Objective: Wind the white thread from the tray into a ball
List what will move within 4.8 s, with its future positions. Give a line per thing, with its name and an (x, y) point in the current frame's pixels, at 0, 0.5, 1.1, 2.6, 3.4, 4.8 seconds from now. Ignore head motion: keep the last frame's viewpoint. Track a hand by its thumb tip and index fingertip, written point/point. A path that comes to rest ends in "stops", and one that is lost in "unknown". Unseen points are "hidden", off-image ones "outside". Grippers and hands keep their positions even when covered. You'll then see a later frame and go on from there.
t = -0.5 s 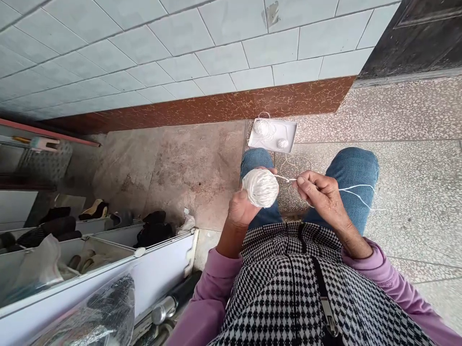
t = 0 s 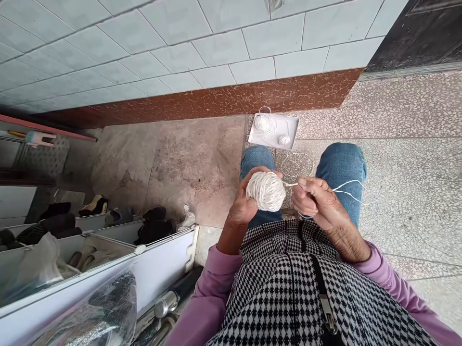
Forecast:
white thread ball: (266, 191) (263, 191) (274, 193) (295, 214) (295, 247) (298, 236)
left hand: (257, 200)/(266, 174) (245, 194)/(261, 170) (268, 207)/(270, 174) (295, 235)/(305, 235) (300, 262)/(307, 250) (295, 244)/(305, 238)
right hand: (297, 179)/(301, 198) (293, 188)/(290, 183) (295, 188)/(297, 189) (302, 205)/(306, 217) (303, 201)/(305, 213) (308, 209)/(311, 221)

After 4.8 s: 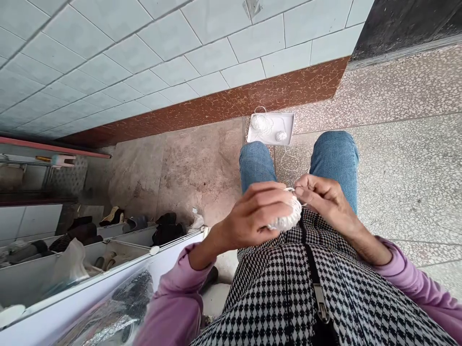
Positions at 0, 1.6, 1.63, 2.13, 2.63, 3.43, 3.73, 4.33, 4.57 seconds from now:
white thread ball: (287, 212) (283, 204) (282, 203) (274, 191) (268, 182) (274, 180) (274, 180) (284, 189) (287, 195)
left hand: (286, 221)/(291, 212) (286, 218)/(295, 197) (288, 219)/(293, 191) (264, 192)/(278, 171) (250, 183)/(270, 164) (260, 181)/(278, 163) (260, 179)/(278, 163) (294, 213)/(285, 170) (290, 211)/(301, 188)
right hand: (295, 189)/(302, 201) (300, 187)/(300, 199) (300, 187)/(301, 199) (317, 188)/(310, 184) (336, 205)/(338, 218) (310, 174)/(301, 176) (303, 176)/(292, 172) (304, 172)/(302, 177) (303, 174)/(309, 189)

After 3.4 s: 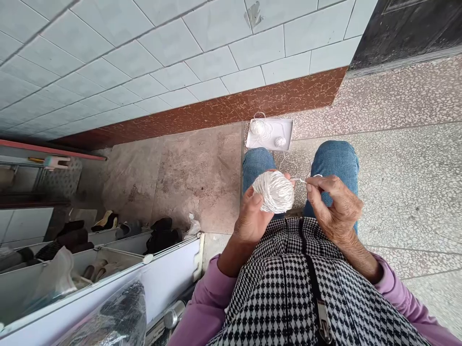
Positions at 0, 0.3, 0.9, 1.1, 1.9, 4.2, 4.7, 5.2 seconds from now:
white thread ball: (274, 191) (274, 191) (284, 202) (287, 207) (259, 184) (153, 175) (180, 165) (237, 162)
left hand: (260, 193)/(277, 173) (259, 191)/(278, 172) (294, 227)/(285, 183) (289, 223)/(301, 202) (258, 196)/(255, 168) (127, 173)/(155, 169) (164, 166)/(170, 165) (229, 159)/(232, 157)
right hand: (310, 185)/(302, 187) (303, 187)/(292, 184) (304, 183)/(302, 188) (303, 186)/(309, 200) (310, 188)/(311, 202) (406, 183)/(414, 193) unknown

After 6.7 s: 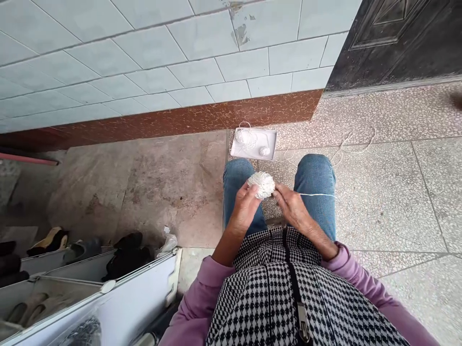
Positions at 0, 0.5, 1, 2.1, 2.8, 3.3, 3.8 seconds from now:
white thread ball: (261, 185) (287, 213) (272, 190) (280, 203) (276, 196) (267, 193) (283, 219)
left hand: (256, 184)/(261, 177) (282, 206)/(288, 201) (278, 195)/(270, 184) (280, 204)/(281, 193) (281, 203)/(274, 189) (262, 191)/(271, 186) (281, 213)/(287, 205)
right hand: (276, 191)/(269, 189) (292, 192)/(296, 201) (277, 215)/(285, 226) (283, 197)/(289, 204) (277, 208)/(282, 217) (280, 204)/(285, 214) (282, 208)/(284, 214)

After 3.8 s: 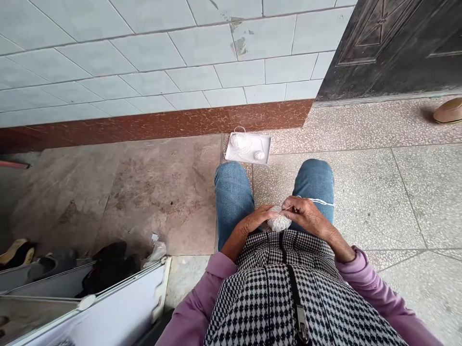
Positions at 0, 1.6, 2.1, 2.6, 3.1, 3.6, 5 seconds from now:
white thread ball: (279, 220) (181, 181) (196, 182) (187, 181) (216, 185) (235, 181) (280, 222)
left hand: (277, 214)/(282, 206) (162, 178)/(185, 174) (178, 177)/(202, 173) (165, 179)/(187, 174) (197, 176)/(216, 176) (227, 177)/(235, 173) (276, 220)/(287, 208)

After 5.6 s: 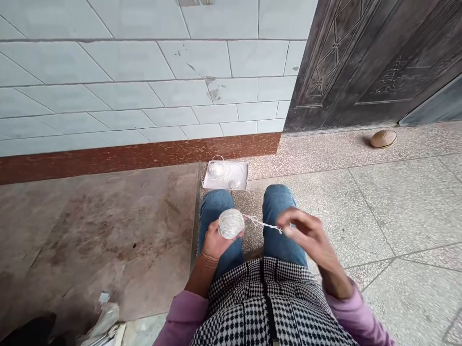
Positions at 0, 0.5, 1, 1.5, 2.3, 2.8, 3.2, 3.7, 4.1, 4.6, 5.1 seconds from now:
white thread ball: (231, 223) (229, 212) (239, 215) (247, 223) (231, 228) (231, 227) (232, 240) (231, 234) (244, 234) (259, 234) (259, 238)
left hand: (222, 218)/(237, 209) (217, 206)/(233, 200) (229, 206)/(243, 201) (233, 221)/(252, 210) (238, 221)/(237, 217) (242, 220)/(241, 218) (239, 223)/(240, 228) (228, 215)/(232, 223) unknown

